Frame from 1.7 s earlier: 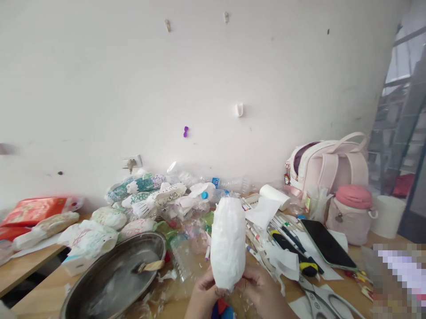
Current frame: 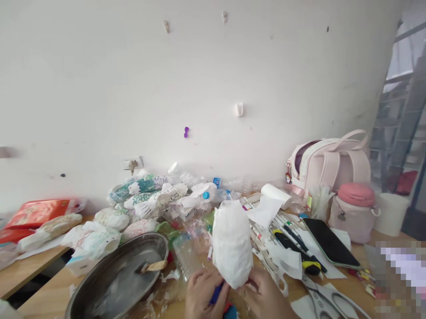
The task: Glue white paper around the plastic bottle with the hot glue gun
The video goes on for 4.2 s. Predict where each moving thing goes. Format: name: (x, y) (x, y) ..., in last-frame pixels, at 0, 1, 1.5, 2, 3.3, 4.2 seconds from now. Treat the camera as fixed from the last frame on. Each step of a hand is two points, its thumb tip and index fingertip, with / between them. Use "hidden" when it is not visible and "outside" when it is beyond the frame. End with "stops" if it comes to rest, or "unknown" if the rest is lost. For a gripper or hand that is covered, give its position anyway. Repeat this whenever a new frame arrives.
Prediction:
bottle wrapped in white paper: (232, 244) (216, 259) (181, 239) (167, 248) (206, 234) (212, 236)
blue hot glue gun: (219, 299) hidden hidden (233, 271) (245, 261) (254, 252)
left hand: (224, 282)/(230, 276) (238, 317)/(244, 278) (210, 258)/(205, 282) (204, 263)/(196, 284) (210, 263)/(211, 257) (212, 267)/(216, 264)
right hand: (231, 282)/(224, 275) outside/(219, 309) unknown

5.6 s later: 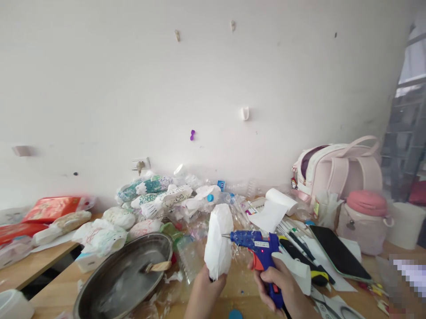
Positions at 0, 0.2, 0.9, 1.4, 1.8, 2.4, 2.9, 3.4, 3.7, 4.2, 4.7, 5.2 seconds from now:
blue hot glue gun: (260, 247) (261, 248) (256, 252) (253, 257) (254, 253) (254, 255) (257, 250) (262, 246) (261, 247) (271, 242) stops
left hand: (223, 271)/(224, 264) (225, 269)/(225, 264) (223, 268)/(221, 258) (220, 264)/(219, 257) (219, 264)/(219, 257) (220, 263)/(218, 256) (222, 263)/(221, 255) (223, 265)/(222, 255) (223, 265)/(222, 257) (225, 269)/(225, 257) (225, 270)/(225, 260) (221, 273)/(222, 263)
right hand: (262, 274)/(253, 265) (262, 275)/(253, 267) (261, 281)/(249, 272) (262, 286)/(249, 277) (260, 280)/(249, 274) (261, 284)/(249, 277) (262, 277)/(252, 268) (263, 270)/(256, 264) (262, 272)/(256, 264) (267, 264)/(263, 260) stops

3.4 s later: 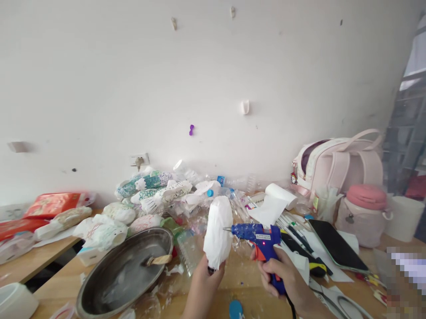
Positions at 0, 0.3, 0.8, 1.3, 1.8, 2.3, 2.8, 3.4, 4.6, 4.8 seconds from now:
blue hot glue gun: (262, 240) (261, 241) (271, 236) (271, 236) (273, 234) (254, 255) (252, 255) (253, 252) (252, 250) (252, 248)
left hand: (223, 259)/(222, 249) (223, 258)/(222, 251) (225, 262)/(225, 251) (225, 264)/(225, 253) (221, 266)/(222, 256) (207, 262)/(202, 244) (217, 259)/(217, 261) (220, 262)/(217, 270) (218, 259)/(215, 266) (219, 259)/(215, 269)
right hand: (263, 263)/(256, 258) (262, 265)/(256, 257) (267, 257)/(263, 253) (266, 257)/(262, 254) (267, 255)/(264, 251) (256, 280)/(246, 268) (258, 281)/(245, 270) (257, 277)/(245, 266) stops

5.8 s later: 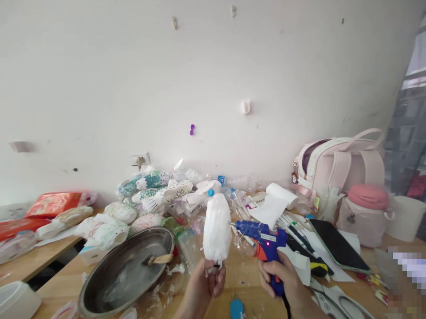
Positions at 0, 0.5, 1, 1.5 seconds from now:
bottle wrapped in white paper: (217, 229) (197, 235) (201, 235) (213, 238)
blue hot glue gun: (266, 240) (250, 253) (248, 254) (257, 245)
left hand: (216, 259)/(223, 268) (223, 264)/(220, 261) (222, 257)/(218, 279) (230, 273)/(226, 289)
right hand: (262, 262)/(256, 256) (250, 267)/(242, 250) (250, 270)/(240, 249) (245, 258)/(246, 261)

